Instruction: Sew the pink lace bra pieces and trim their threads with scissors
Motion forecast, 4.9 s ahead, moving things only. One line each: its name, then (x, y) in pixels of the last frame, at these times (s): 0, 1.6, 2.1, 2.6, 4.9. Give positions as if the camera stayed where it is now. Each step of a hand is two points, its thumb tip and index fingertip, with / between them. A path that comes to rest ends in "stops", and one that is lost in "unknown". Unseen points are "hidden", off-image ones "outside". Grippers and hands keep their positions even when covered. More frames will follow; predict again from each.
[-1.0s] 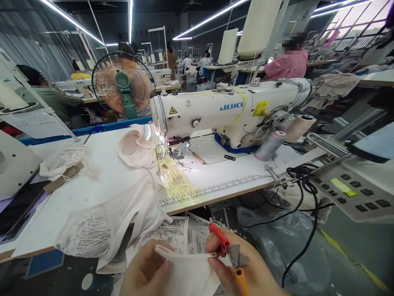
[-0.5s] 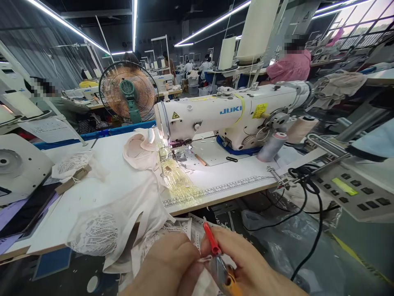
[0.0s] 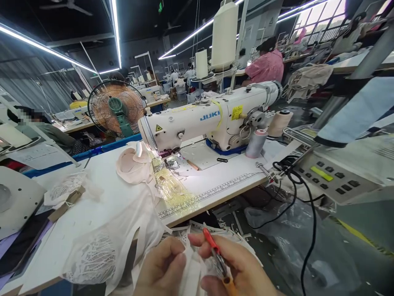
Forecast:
orange and red scissors: (220, 265) (223, 256) (239, 265) (241, 262) hidden
pink lace bra piece: (192, 270) (197, 270) (215, 274) (215, 274) (183, 267)
right hand: (208, 282)/(198, 250) (202, 270)/(213, 264) (248, 295)/(256, 292) (253, 291)/(261, 289) unknown

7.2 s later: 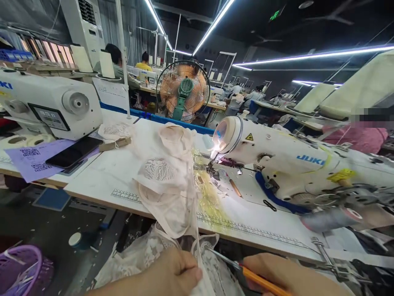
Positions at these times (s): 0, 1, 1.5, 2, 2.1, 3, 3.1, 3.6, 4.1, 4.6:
orange and red scissors: hidden (243, 259) (247, 260) (222, 259) (226, 262) outside outside outside (243, 294) (253, 293)
pink lace bra piece: (197, 280) (194, 279) (211, 289) outside outside (211, 292) outside outside outside outside
left hand: (206, 274)/(187, 282) (192, 258)/(175, 268) (193, 262)/(204, 241) (210, 287)/(209, 243) (207, 280)/(206, 238) (195, 260)/(196, 233) (207, 278)/(226, 266) (226, 272)/(213, 279) (234, 274)/(213, 276) (228, 272)/(206, 273)

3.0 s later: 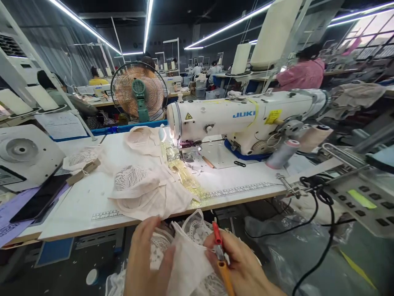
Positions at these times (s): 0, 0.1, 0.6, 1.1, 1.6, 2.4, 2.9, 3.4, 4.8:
orange and red scissors: (220, 257) (218, 259) (229, 257) (211, 251) (216, 247) (207, 226) (217, 239) (227, 252) hidden
pink lace bra piece: (188, 263) (198, 269) (193, 263) (185, 265) (186, 268) (185, 260) (188, 258) (188, 259) hidden
left hand: (170, 244)/(165, 221) (181, 254)/(189, 237) (191, 242)/(186, 252) (190, 241)/(181, 251) (189, 241)/(180, 250) (190, 239)/(183, 244) stops
right hand: (207, 256)/(209, 255) (207, 258)/(210, 259) (209, 255)/(215, 249) (196, 258)/(203, 250) (204, 263)/(207, 253) (202, 253)/(205, 240) unknown

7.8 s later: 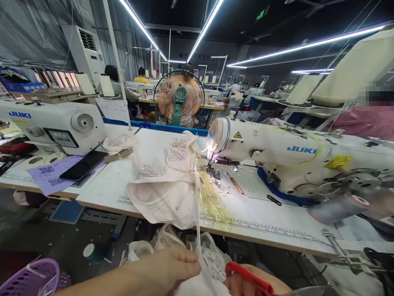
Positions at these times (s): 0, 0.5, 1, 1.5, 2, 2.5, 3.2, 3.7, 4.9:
orange and red scissors: hidden (240, 244) (217, 230) (219, 228) (165, 282) outside (229, 265) (242, 261) hidden
pink lace bra piece: (198, 284) (209, 276) (204, 275) (195, 270) (139, 270) outside (189, 263) (193, 267) (196, 276)
left hand: (210, 267)/(202, 275) (201, 257)/(185, 262) (194, 249)/(182, 256) (193, 242)/(182, 256) (126, 266)/(134, 281) unknown

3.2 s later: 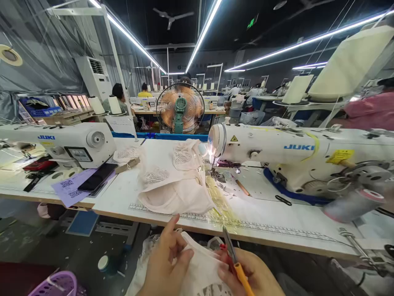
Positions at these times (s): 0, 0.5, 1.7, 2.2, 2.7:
orange and red scissors: (236, 265) (251, 262) hidden hidden (280, 277)
pink lace bra piece: (202, 271) (213, 259) (228, 263) (228, 265) (229, 268)
left hand: (187, 245)/(176, 217) (199, 234)/(192, 219) (226, 248)/(220, 252) stops
right hand: (220, 266)/(221, 272) (228, 256)/(228, 254) unknown

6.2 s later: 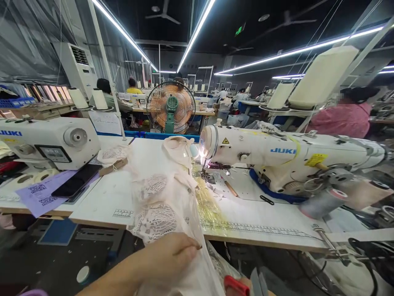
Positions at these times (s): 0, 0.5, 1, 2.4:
orange and red scissors: hidden hidden (252, 263) (231, 232)
left hand: (193, 252)/(198, 263) (207, 276)/(195, 288) (208, 270)/(197, 273) (194, 261)/(198, 276)

